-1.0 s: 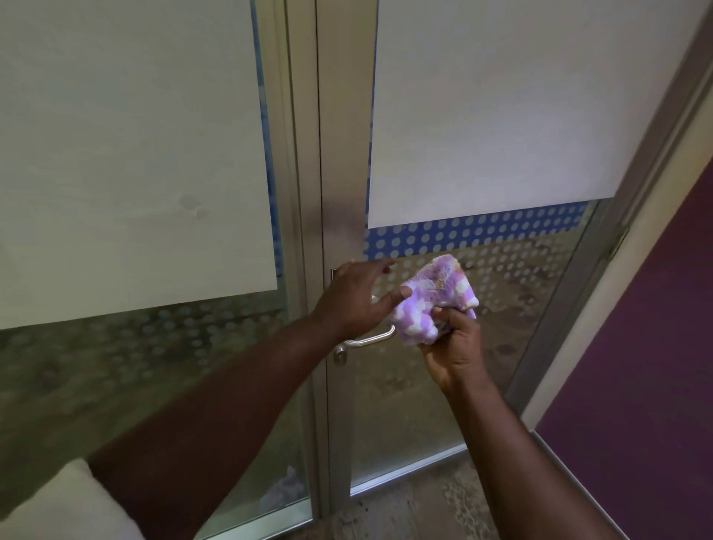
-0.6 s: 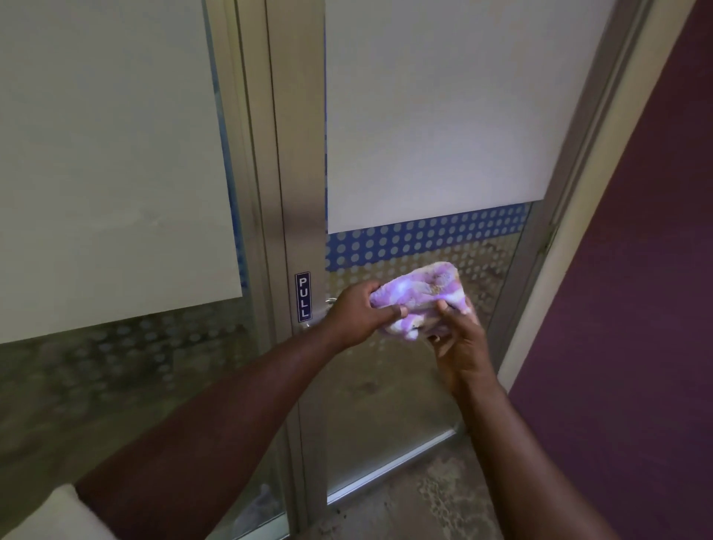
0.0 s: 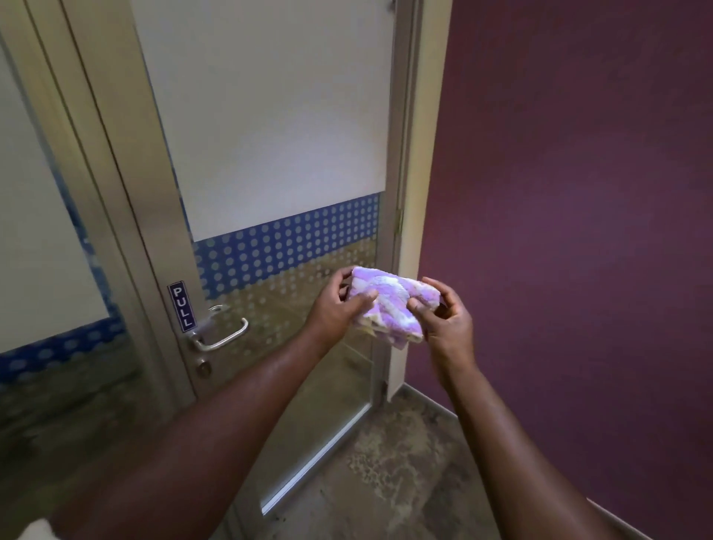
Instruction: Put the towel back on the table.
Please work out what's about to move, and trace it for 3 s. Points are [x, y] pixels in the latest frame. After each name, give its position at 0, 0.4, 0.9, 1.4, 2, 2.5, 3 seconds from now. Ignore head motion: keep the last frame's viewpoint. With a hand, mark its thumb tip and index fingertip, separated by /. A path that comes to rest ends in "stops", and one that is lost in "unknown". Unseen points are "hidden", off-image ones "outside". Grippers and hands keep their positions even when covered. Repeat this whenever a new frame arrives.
purple and white towel: [392, 304] [482, 351] [654, 519] outside outside outside outside
left hand: [379, 301]/[363, 279] [470, 347]/[450, 314] [617, 470]/[603, 448] outside outside outside outside
right hand: [412, 306]/[424, 287] [527, 375]/[524, 351] outside outside outside outside outside

